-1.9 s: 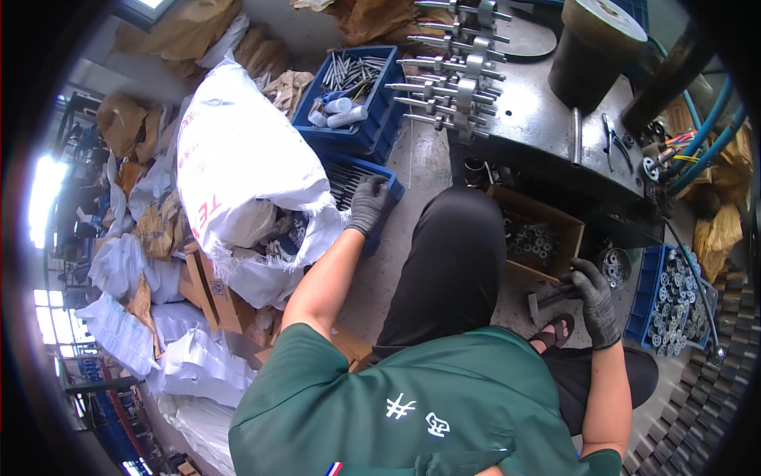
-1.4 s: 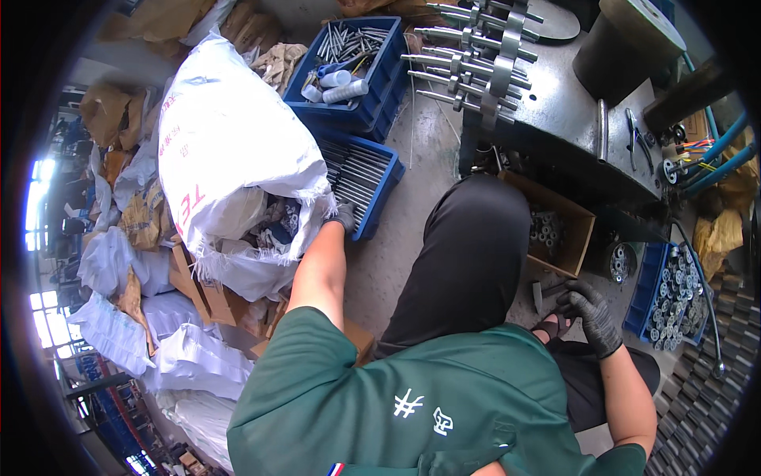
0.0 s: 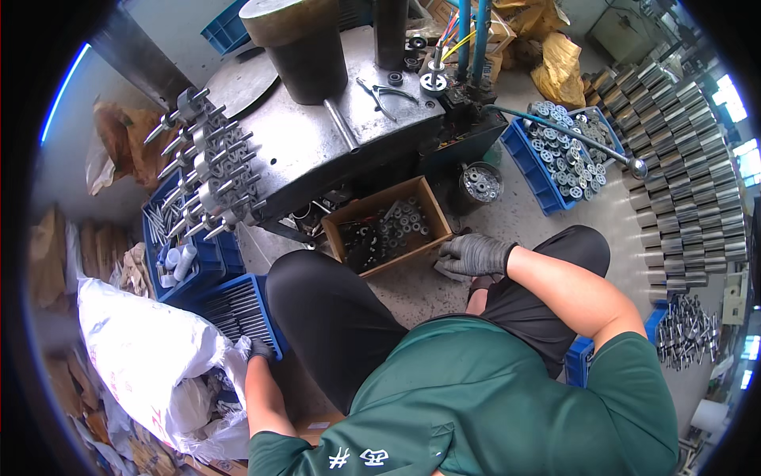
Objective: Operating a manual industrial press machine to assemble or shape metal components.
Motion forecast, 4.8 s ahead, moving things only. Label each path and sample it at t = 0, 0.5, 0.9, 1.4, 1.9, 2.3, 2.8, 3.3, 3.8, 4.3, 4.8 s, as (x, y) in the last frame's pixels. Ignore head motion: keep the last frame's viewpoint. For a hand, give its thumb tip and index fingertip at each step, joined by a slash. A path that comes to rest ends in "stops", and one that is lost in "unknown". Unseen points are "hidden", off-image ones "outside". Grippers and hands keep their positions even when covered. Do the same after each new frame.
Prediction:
steel shaft: hidden hidden hidden (306, 97) (319, 102) (340, 91) (362, 105) (391, 120) (448, 146) (446, 167) (444, 172)
left hand: (264, 342)/(264, 341) (274, 351)/(275, 347) (252, 334)/(247, 327) (267, 178)/(275, 136) (348, 122)/(348, 103) (375, 122)/(373, 112) (388, 141)/(393, 131) (401, 145)/(414, 132) (459, 190)/(449, 180) (452, 204)/(445, 195) (447, 206)/(442, 193)
right hand: (447, 265)/(446, 257) (442, 269)/(438, 257) (444, 275)/(441, 262) (444, 275)/(438, 262) (428, 235)/(423, 226) (408, 240)/(410, 237) (392, 246)/(392, 242) (404, 240)/(399, 236) (459, 127)/(451, 113) (466, 126)/(453, 121) (451, 129)/(434, 133)

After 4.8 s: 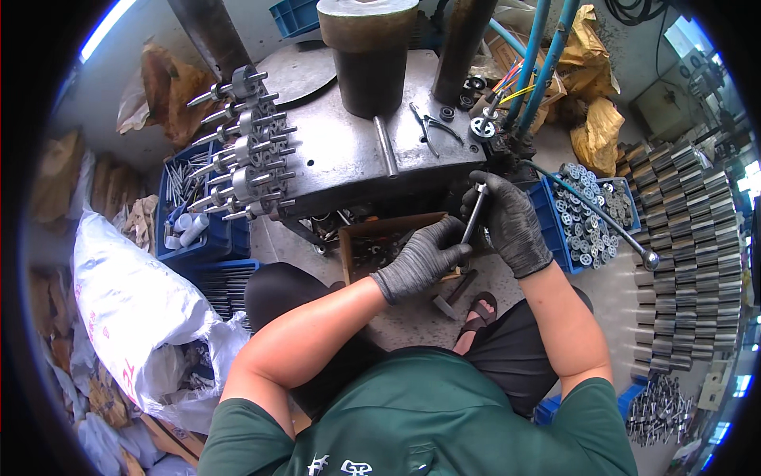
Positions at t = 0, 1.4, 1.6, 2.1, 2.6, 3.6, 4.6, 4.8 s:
steel shaft: (473, 218) (523, 222) (566, 258) hidden hidden hidden hidden hidden
round slotted metal rotor: hidden hidden hidden hidden hidden hidden (557, 230) (508, 222)
left hand: (467, 250)/(465, 236) (347, 143)/(341, 136) (359, 138)/(347, 140) (342, 133)/(331, 137) (340, 135)/(330, 140) (335, 136)/(327, 139) (395, 151)/(396, 153) (442, 242)/(443, 233)
right hand: (492, 179)/(474, 178) (523, 231)/(522, 226) (571, 268)/(570, 270) (582, 262)/(581, 255) (571, 240)/(569, 242) (567, 239)/(576, 243) (552, 248)/(544, 219) (499, 252)/(496, 206)

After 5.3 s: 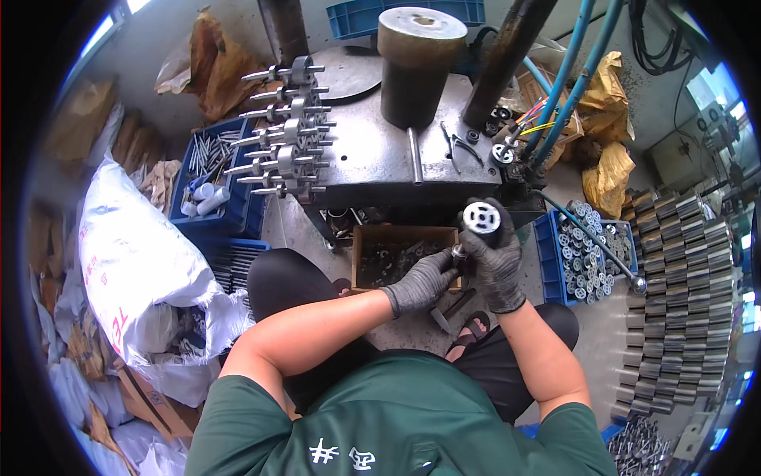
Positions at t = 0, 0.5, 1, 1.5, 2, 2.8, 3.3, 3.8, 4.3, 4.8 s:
steel shaft: (455, 257) (428, 218) (435, 202) (445, 206) (442, 205) (426, 149) outside outside stops
small ring bearing: (459, 251) (426, 212) (432, 186) (441, 186) (437, 185) (416, 134) outside outside outside outside
round slotted metal rotor: (482, 219) (488, 231) (470, 151) (428, 10) (429, 19) stops
steel sleeve tube: (415, 155) (415, 155) (419, 155) (428, 156) (424, 154) (379, 90) outside outside outside outside
press lever with ball knob: (591, 233) (591, 233) (591, 233) (591, 233) (591, 233) (597, 212) (590, 175) (594, 181) (582, 227) (574, 216)
left hand: (456, 271)/(462, 254) (439, 236)/(441, 234) (442, 206)/(444, 205) (451, 208)/(442, 197) (446, 205)/(446, 206) (424, 146)/(412, 102) outside outside outside outside
right hand: (465, 237)/(483, 204) (472, 242)/(490, 214) (469, 168)/(480, 140) (426, 16)/(439, 7) (464, 52)/(469, 32) (633, 190)/(640, 179) (628, 109)/(630, 112) (633, 124)/(635, 115) (605, 251)/(610, 227) (594, 263)/(596, 238)

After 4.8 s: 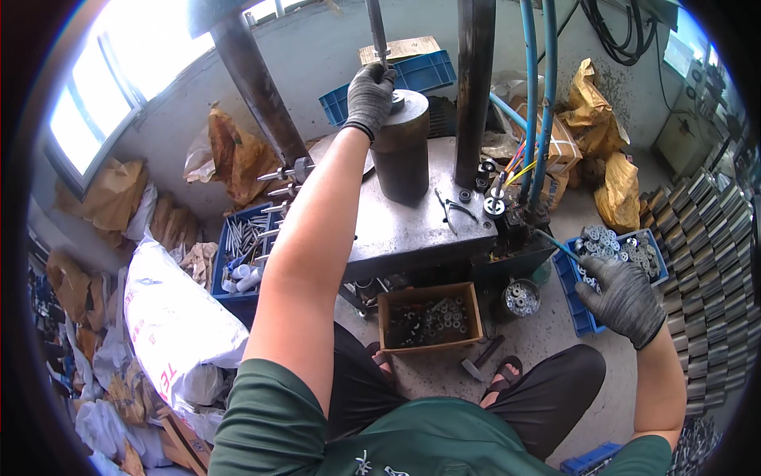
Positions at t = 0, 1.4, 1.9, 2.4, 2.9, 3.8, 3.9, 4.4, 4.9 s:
steel sleeve tube: (376, 24) (383, 29) (380, 40) (380, 42) (380, 42) (385, 48) stops
press lever with ball knob: (564, 249) (563, 278) (571, 238) (568, 254) (566, 270) (569, 272) (570, 274) (569, 270) (569, 265)
right hand: (585, 289)/(585, 264) (577, 334)/(587, 337) (620, 205)/(621, 194) (601, 283)/(597, 267) (586, 328)/(584, 320) (590, 327)/(586, 315) (591, 331)/(586, 320) (592, 326)/(587, 315) (595, 318)/(589, 307)

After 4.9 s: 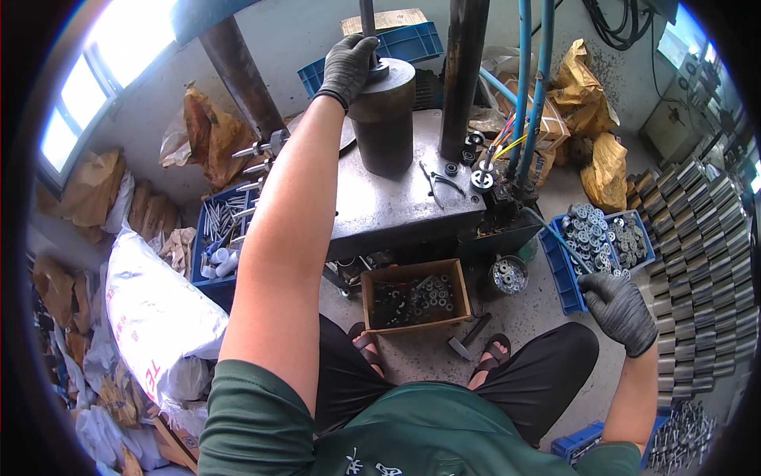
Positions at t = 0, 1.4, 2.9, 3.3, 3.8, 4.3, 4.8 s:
steel shaft: (372, 61) (406, 224) (422, 266) (413, 265) (403, 280) (254, 159) hidden
small ring bearing: hidden hidden (434, 272) (422, 273) (410, 285) hidden hidden
round slotted metal rotor: (378, 71) (410, 235) (454, 287) (434, 290) (422, 299) (271, 154) hidden
steel sleeve tube: (367, 18) (372, 153) (391, 203) stops
press lever with ball knob: (561, 242) (567, 184) (582, 236) stops
left hand: (374, 40)/(376, 46) (391, 200)/(412, 204) (444, 281)/(444, 260) (433, 276)/(433, 263) (400, 267)/(405, 266) (234, 156)/(245, 152) (210, 223)/(218, 222)
right hand: (590, 297)/(584, 286) (601, 110)/(604, 112) (472, 273)/(447, 278) (459, 275)/(436, 284) (438, 292)/(423, 284) (427, 300)/(416, 291) (438, 305)/(429, 299)

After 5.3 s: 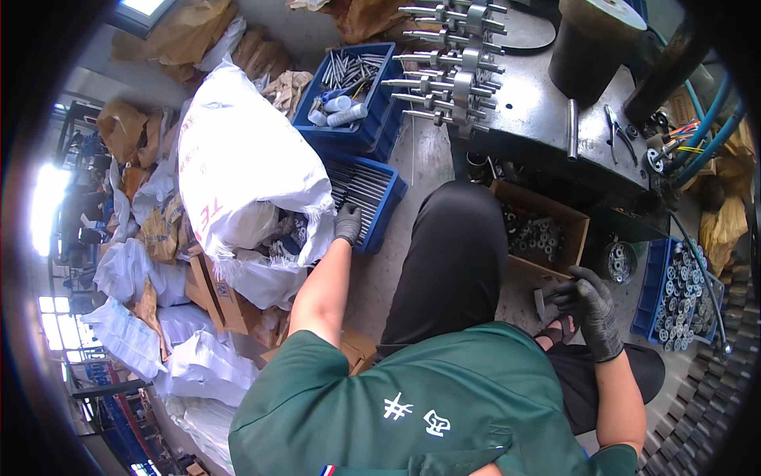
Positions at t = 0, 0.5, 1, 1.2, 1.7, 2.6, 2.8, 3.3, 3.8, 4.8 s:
steel shaft: hidden hidden hidden hidden hidden (397, 72) (387, 67) (366, 90) (560, 87) (590, 95)
left hand: (356, 205)/(355, 205) (352, 227)/(341, 215) unknown
right hand: (583, 281)/(570, 269) (580, 280)/(575, 270) (567, 285)/(565, 280) (561, 282)/(559, 274) (556, 283)/(553, 273) (548, 287)/(550, 275) (551, 287)/(552, 276) (553, 288)/(556, 277) (544, 285)/(547, 273) (509, 243)/(509, 235)

